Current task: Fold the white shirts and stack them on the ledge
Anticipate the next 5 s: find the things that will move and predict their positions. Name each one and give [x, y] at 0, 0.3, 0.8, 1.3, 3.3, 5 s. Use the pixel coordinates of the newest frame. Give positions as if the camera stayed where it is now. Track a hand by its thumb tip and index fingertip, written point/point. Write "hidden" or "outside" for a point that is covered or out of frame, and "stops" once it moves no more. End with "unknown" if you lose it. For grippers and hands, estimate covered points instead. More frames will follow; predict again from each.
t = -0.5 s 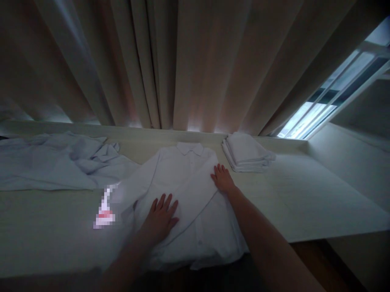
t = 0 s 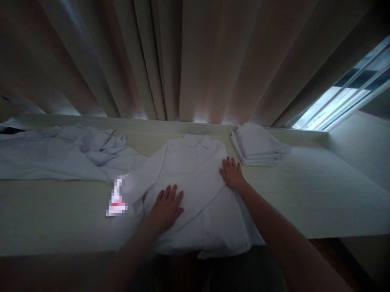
white collared shirt: [195, 192] [192, 195] [193, 196] [189, 200] [194, 196] [201, 205]
left hand: [181, 210]/[183, 194] [168, 217]/[169, 201] [184, 229]/[184, 208] [170, 229]/[171, 214] [23, 199]/[19, 196] [194, 208]/[193, 199]
right hand: [220, 171]/[223, 162] [207, 196]/[207, 181] [192, 211]/[191, 194] [194, 210]/[194, 192] [202, 207]/[204, 191] unknown

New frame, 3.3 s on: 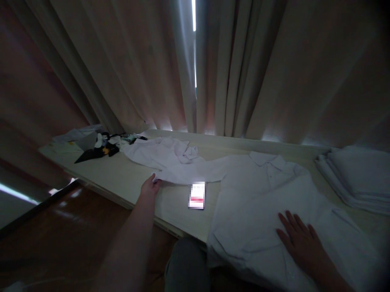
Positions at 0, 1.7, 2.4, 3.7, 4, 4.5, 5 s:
white collared shirt: [274, 215] [287, 229] [281, 223] [275, 217] [276, 217] [280, 224] [282, 234]
left hand: [156, 175]/[155, 174] [278, 228]/[274, 219] [241, 227]/[237, 212] [262, 237]/[257, 216] [252, 229]/[249, 215] [221, 224]/[214, 218] [218, 223]/[215, 226]

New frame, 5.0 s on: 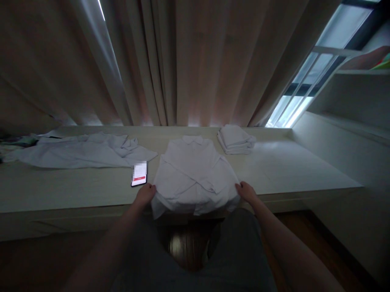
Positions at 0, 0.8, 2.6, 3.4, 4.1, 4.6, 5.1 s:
white collared shirt: [193, 176] [193, 171] [191, 154] [191, 152] [189, 160] stops
left hand: [154, 186]/[154, 190] [154, 179]/[155, 171] [165, 139]/[163, 140] [184, 152]/[182, 147] [182, 164]/[178, 158] [186, 171]/[185, 163] [173, 172]/[169, 165]
right hand: [236, 185]/[238, 188] [232, 173]/[229, 168] [216, 139]/[214, 140] [199, 154]/[200, 148] [199, 164]/[199, 157] [191, 170]/[190, 163] [209, 169]/[212, 163]

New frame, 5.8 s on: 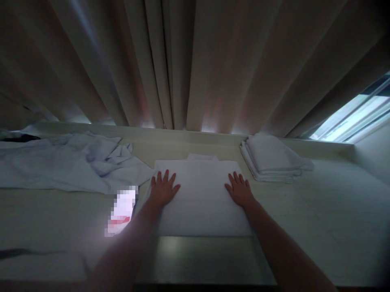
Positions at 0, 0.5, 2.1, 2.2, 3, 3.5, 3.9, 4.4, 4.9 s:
white collared shirt: [201, 196] [201, 195] [197, 210] [197, 209] [168, 220] [172, 208] [164, 210] [175, 206] [183, 214]
left hand: [180, 187]/[176, 175] [198, 213]/[194, 195] [180, 246]/[179, 224] [178, 247]/[178, 224] unknown
right hand: [226, 185]/[229, 175] [214, 206]/[215, 191] unknown

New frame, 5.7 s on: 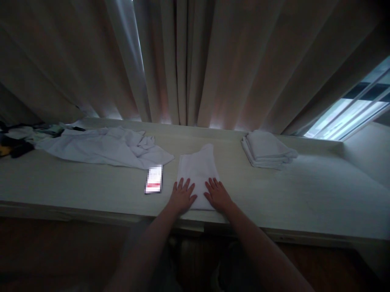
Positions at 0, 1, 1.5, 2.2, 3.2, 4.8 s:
white collared shirt: [198, 178] [203, 186] [203, 186] [203, 184] [203, 187] [206, 188]
left hand: [196, 197]/[195, 186] [200, 186]/[200, 175] [200, 187]/[199, 175] [199, 180]/[198, 170] [183, 201]/[187, 192] [187, 186]/[187, 180]
right hand: [206, 195]/[206, 184] [207, 177]/[208, 168] [207, 172]/[210, 163] [209, 182]/[211, 172] [226, 204]/[221, 194] [231, 186]/[225, 189]

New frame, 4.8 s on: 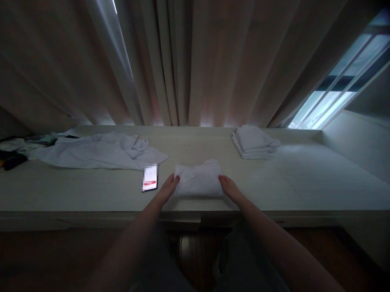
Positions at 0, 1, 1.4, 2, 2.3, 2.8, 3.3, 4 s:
left hand: [180, 179]/[180, 174] [184, 178]/[179, 173] [202, 186]/[199, 175] [197, 187]/[194, 176] stops
right hand: [220, 176]/[216, 179] [219, 177]/[221, 175] [204, 183]/[208, 172] [206, 185]/[210, 172] stops

